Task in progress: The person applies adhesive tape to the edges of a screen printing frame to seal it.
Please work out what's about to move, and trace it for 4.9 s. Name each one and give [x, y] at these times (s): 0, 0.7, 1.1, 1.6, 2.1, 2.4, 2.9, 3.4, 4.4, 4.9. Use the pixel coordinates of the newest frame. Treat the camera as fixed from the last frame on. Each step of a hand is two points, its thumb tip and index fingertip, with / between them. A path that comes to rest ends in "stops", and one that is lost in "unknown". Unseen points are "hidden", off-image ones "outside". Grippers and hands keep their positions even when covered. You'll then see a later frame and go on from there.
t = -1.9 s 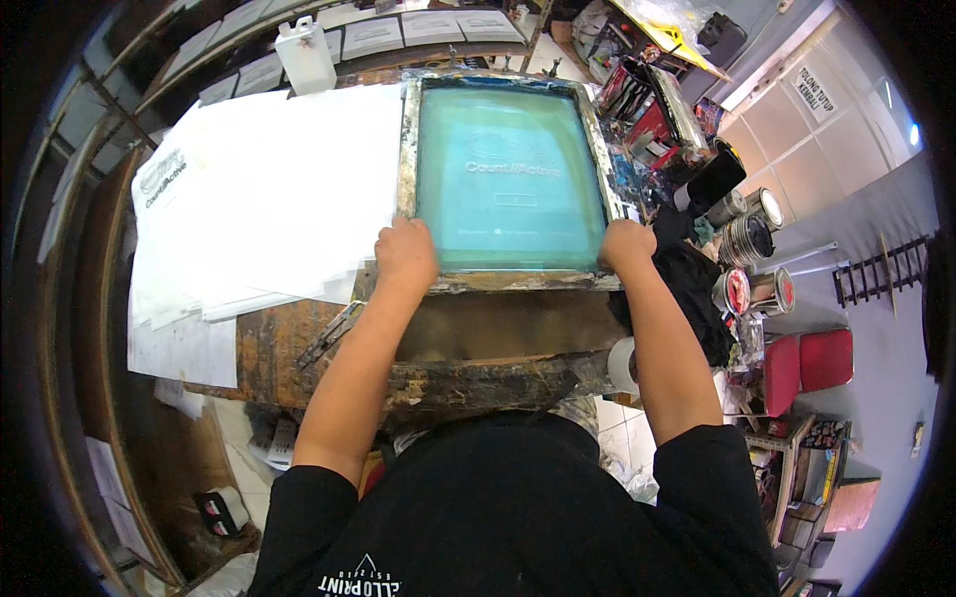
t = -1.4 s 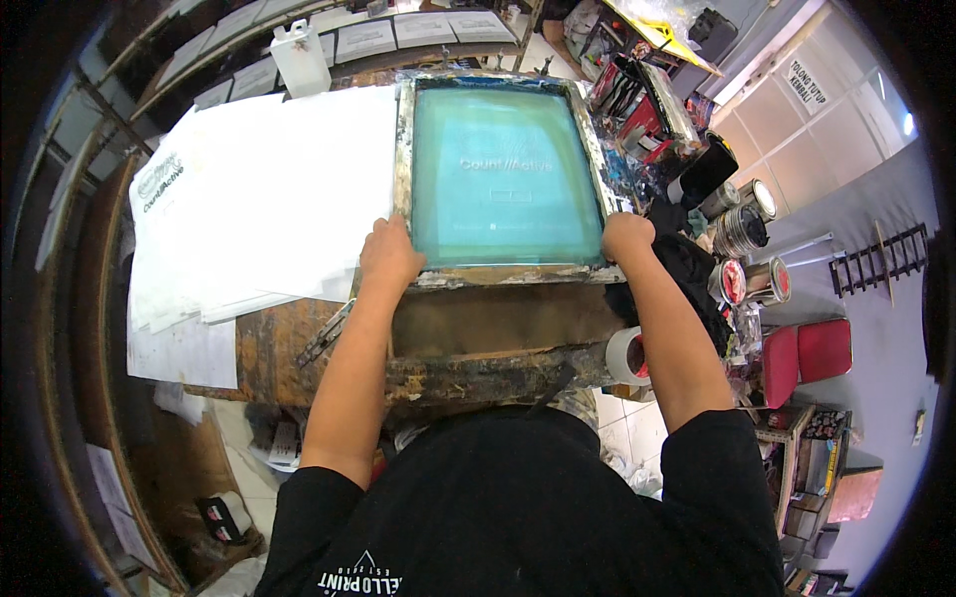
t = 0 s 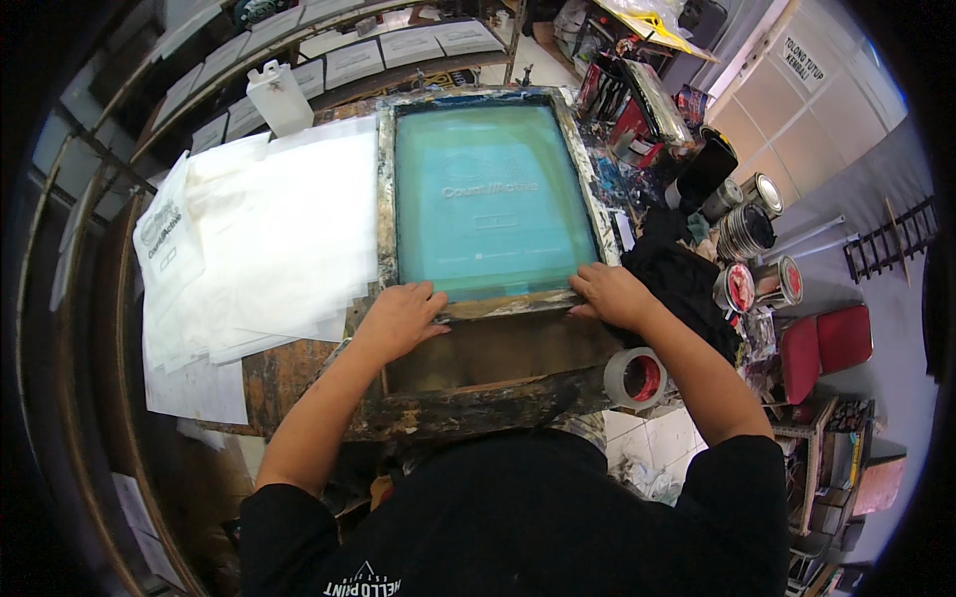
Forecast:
clear tape roll with red core: [635, 378] [635, 378] [635, 378] [635, 378] [635, 378] [635, 378] [635, 378] [635, 378] [498, 357] [479, 389]
left hand: [444, 332]/[433, 303] [473, 323]/[454, 298] [476, 324]/[433, 299] [474, 321]/[436, 292] [453, 326]/[442, 304] [454, 325]/[439, 305] [429, 324]/[430, 294] [430, 343]/[423, 300] [470, 410]/[455, 379] [485, 446]/[466, 384]
right hand: [575, 316]/[579, 287] [496, 322]/[500, 290] [546, 316]/[578, 279] [554, 323]/[587, 278] [569, 311]/[569, 284] [563, 310]/[574, 282] [588, 307]/[588, 280] [620, 350]/[633, 323] [506, 417]/[495, 391] [496, 427]/[497, 413]

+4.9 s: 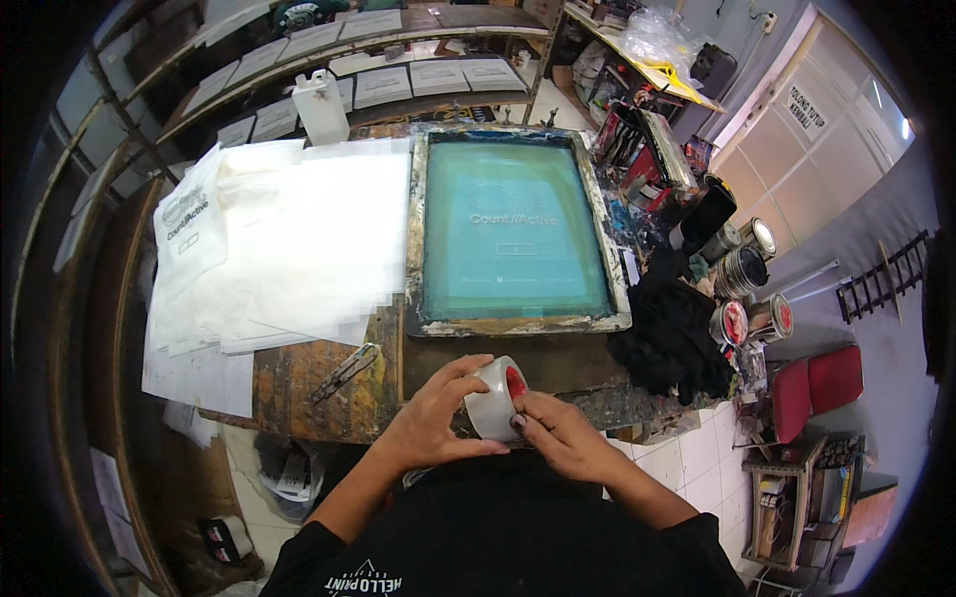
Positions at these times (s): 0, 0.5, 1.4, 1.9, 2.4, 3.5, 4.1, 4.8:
clear tape roll with red core: [496, 397] [485, 408] [472, 400] [469, 399] [471, 392] [473, 399] [474, 383] [503, 401]
left hand: [500, 450]/[488, 388] [493, 444]/[483, 393] [480, 436]/[478, 392] [477, 436]/[474, 389] [477, 431]/[475, 382] [480, 433]/[474, 374] [489, 419]/[475, 374] [462, 366]/[456, 369]
right hand: [513, 430]/[514, 418] [511, 415]/[496, 371] [494, 421]/[495, 393] [492, 422]/[494, 391] [495, 413]/[491, 381] [492, 408]/[498, 385] [493, 394]/[492, 377] [525, 431]/[529, 401]

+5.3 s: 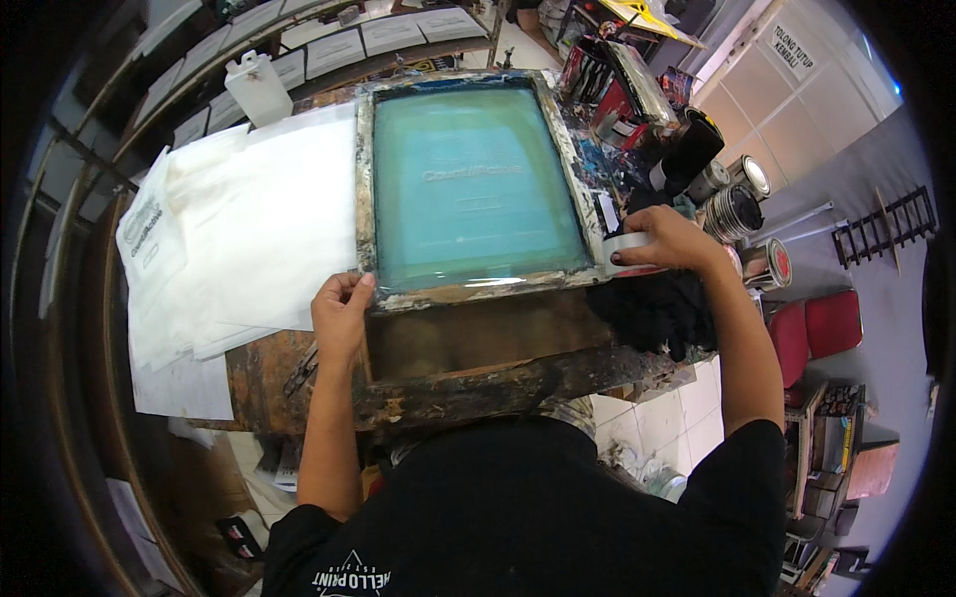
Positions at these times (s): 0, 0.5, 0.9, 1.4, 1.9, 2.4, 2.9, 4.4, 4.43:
clear tape roll with red core: [629, 252] [627, 244] [672, 485] [680, 539] [595, 334] stops
strip of clear tape: hidden hidden hidden hidden [196, 507] [201, 492] [354, 211] [453, 85] [451, 85]
left hand: [367, 276]/[366, 283] [208, 310]/[214, 308] [84, 442]/[78, 443] [92, 439]/[77, 436] [96, 455]/[91, 437] [93, 430]/[90, 408] [185, 271]/[185, 264] [379, 99]/[369, 94] [378, 100]/[369, 95]
right hand: [622, 259]/[637, 246] [615, 282]/[634, 249] [601, 556]/[620, 594] [615, 595]/outside [577, 367]/[589, 354] outside [548, 176]/[551, 159] [534, 86]/[542, 87] [534, 87]/[541, 87]

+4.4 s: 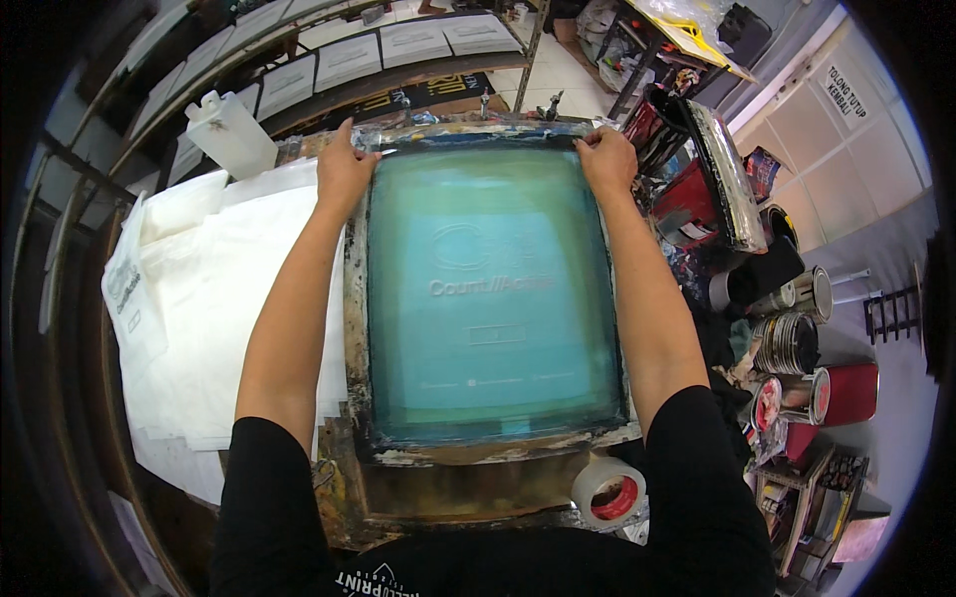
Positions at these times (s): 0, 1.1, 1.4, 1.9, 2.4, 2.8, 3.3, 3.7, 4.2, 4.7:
clear tape roll with red core: [608, 493] [608, 493] [608, 493] [608, 493] [608, 493] [608, 493] [608, 493] [593, 486] [535, 528] [547, 510]
left hand: [377, 152]/[366, 144] [378, 157]/[370, 152] [375, 158]/[361, 140] [419, 172]/[414, 156] [426, 169]/[400, 166] [422, 160]/[387, 150] [370, 272]/[333, 217] [540, 546]/[539, 495] [482, 556]/[481, 549] [511, 504]/[500, 487]
right hand: [578, 143]/[588, 143] [572, 151]/[588, 146] [573, 151]/[595, 133] [507, 172]/[508, 153] [538, 170]/[548, 159] [542, 172]/[558, 139] [599, 466]/[608, 441] [596, 532]/[591, 516] [531, 571]/[528, 559] [537, 532]/[562, 503]

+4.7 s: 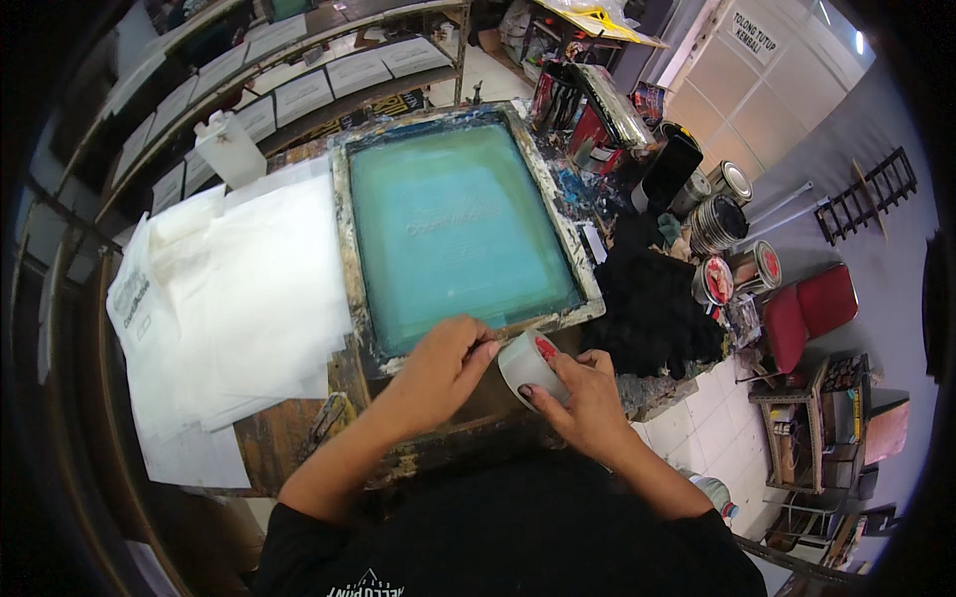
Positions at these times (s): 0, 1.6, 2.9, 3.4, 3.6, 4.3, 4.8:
clear tape roll with red core: [533, 370] [668, 429] [592, 373] stops
strip of clear tape: hidden hidden outside [333, 288] [375, 256] [356, 254] [357, 253]
right hand: [531, 393]/[545, 361] [628, 468]/[643, 461] [546, 563]/[542, 527] [489, 146]/[502, 138] [439, 103]/[449, 91] [357, 153]/[360, 142] [356, 152]/[361, 139]

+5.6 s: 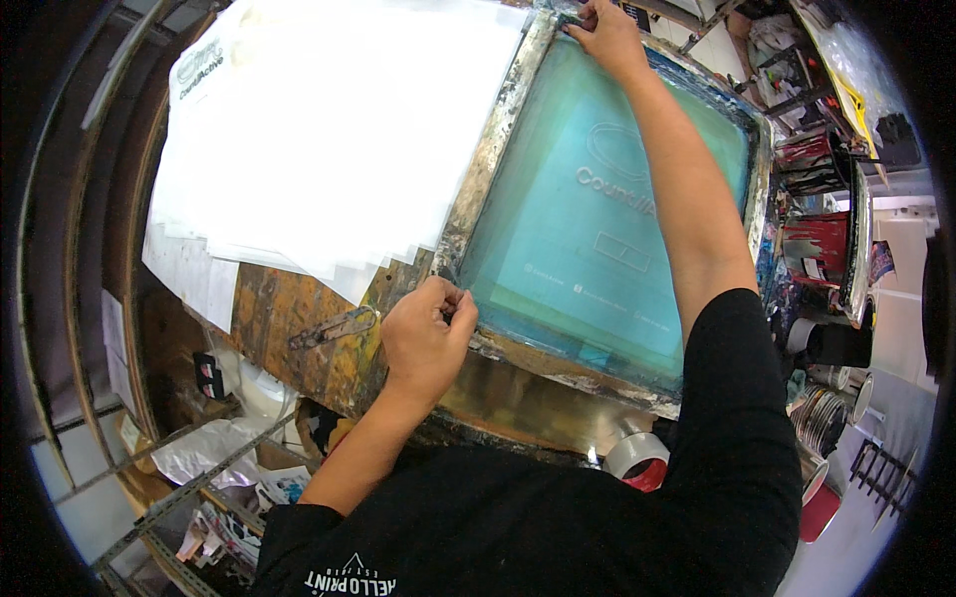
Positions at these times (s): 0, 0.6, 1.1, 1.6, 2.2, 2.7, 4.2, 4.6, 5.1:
left hand: [467, 296]/[455, 305] [456, 297]/[449, 310] [470, 298]/[456, 297] [463, 296]/[462, 294] [462, 300]/[464, 297] [466, 294]/[461, 292] [471, 282]/[469, 280] [475, 292]/[466, 276] [437, 345]/[448, 328]
right hand: [578, 26]/[592, 18] [566, 31]/[586, 22] [564, 32]/[583, 23] [561, 36]/[580, 20] [569, 25]/[587, 8] outside/[587, 4] [487, 264]/[498, 254] [475, 266]/[492, 262] [465, 291]/[499, 275]

